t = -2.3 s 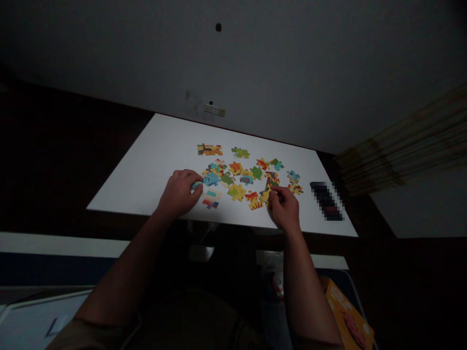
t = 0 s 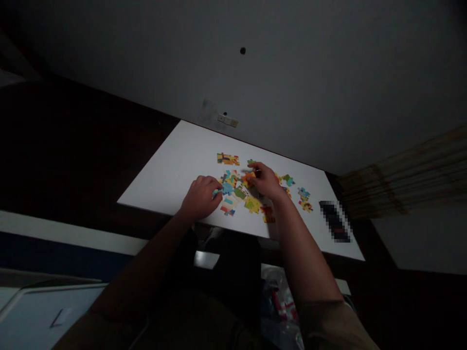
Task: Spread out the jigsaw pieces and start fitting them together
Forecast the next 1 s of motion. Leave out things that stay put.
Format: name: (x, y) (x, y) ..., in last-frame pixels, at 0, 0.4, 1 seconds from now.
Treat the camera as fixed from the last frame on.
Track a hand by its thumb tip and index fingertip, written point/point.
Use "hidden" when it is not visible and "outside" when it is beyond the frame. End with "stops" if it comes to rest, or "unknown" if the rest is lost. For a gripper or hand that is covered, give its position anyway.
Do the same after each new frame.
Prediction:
orange and yellow jigsaw piece: (250, 176) (295, 206) (279, 210)
left hand: (219, 193)/(222, 191) (224, 193)/(229, 191) (260, 232)/(269, 227)
right hand: (248, 177)/(248, 168) (288, 200)/(295, 197) (281, 205)/(281, 205)

